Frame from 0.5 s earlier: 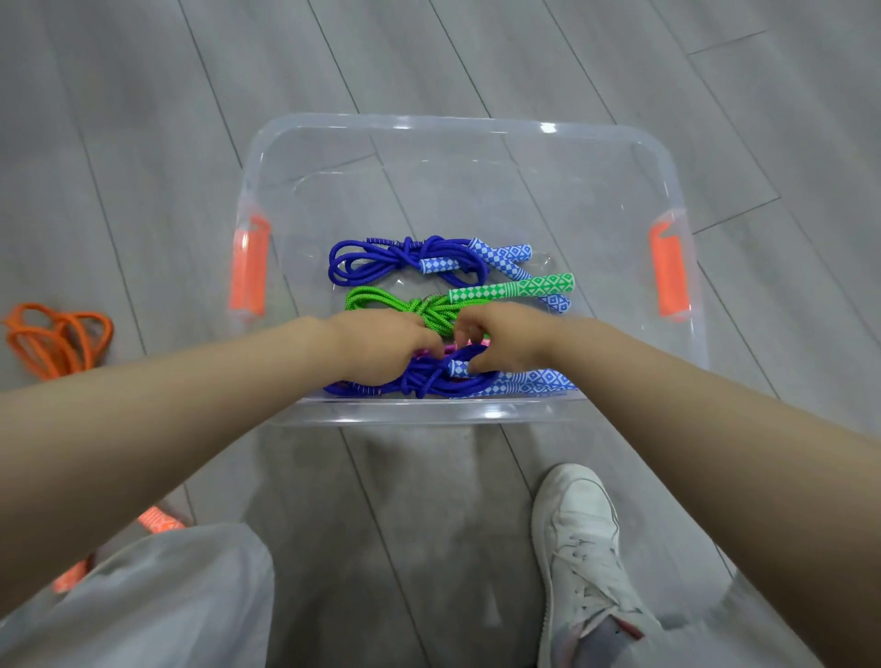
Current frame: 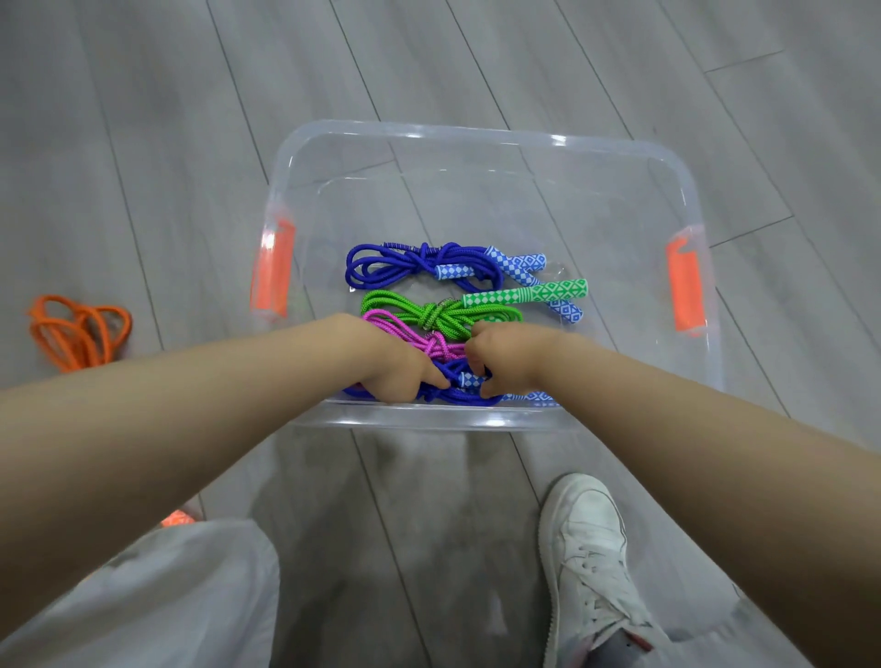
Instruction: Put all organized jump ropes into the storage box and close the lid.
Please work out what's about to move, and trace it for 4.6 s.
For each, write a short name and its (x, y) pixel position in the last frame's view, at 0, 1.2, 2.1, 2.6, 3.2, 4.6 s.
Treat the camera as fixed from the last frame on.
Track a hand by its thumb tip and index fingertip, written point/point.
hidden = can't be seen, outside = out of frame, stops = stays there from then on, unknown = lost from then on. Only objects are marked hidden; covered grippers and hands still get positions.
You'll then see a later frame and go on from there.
orange jump rope: (85, 347) (79, 412) (112, 401) (147, 404) (54, 391) (441, 332)
left hand: (403, 385)/(450, 380) (64, 384)/(26, 352) (123, 399)/(137, 403) (83, 422)/(109, 382) (3, 412)/(14, 373) (409, 322)/(419, 303)
right hand: (480, 390)/(478, 368) (132, 367)/(116, 330) (171, 450)/(191, 404) (241, 404)/(235, 381) (165, 419)/(170, 388) (522, 339)/(524, 329)

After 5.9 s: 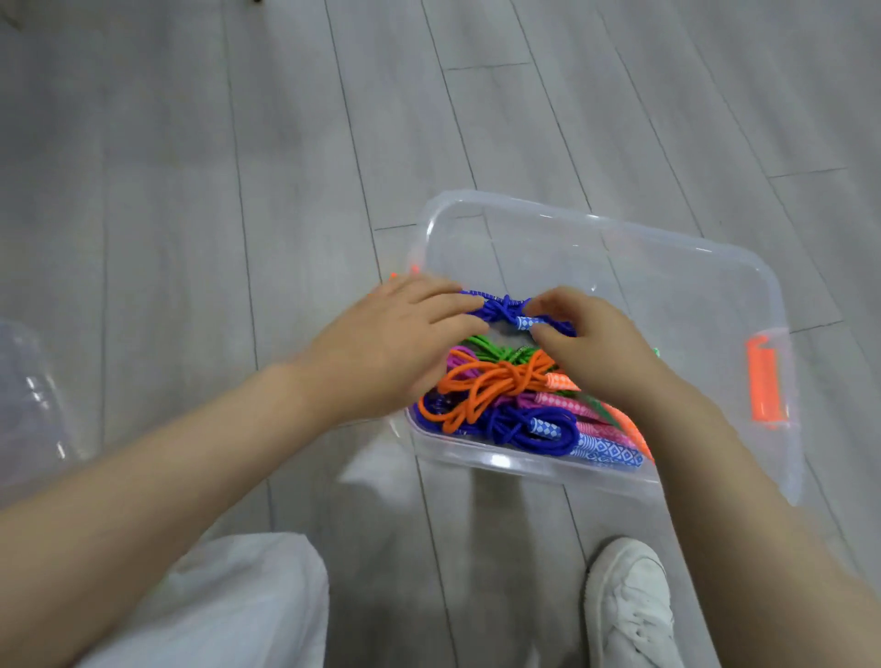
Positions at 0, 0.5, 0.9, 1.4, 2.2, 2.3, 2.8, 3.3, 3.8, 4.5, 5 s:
clear plastic lid with orange handle: (25, 406) (25, 406) outside (50, 414) outside outside hidden (598, 416) (733, 401) (723, 393) (712, 388)
left hand: (443, 347)/(476, 324) (119, 398)/(110, 356) (88, 458)/(9, 440) (162, 515)/(213, 452) outside outside outside (317, 361)/(309, 303) (423, 369)/(417, 310) (435, 371)/(433, 344) (438, 368)/(425, 339)
right hand: (534, 324)/(521, 310) (262, 370)/(237, 327) (218, 455)/(198, 416) (299, 403)/(319, 347) (305, 417)/(328, 386) (293, 418)/(318, 382) (375, 410)/(401, 348) (734, 473)/(757, 425) (819, 431)/(811, 414) (793, 410)/(804, 393) (791, 403)/(801, 383)

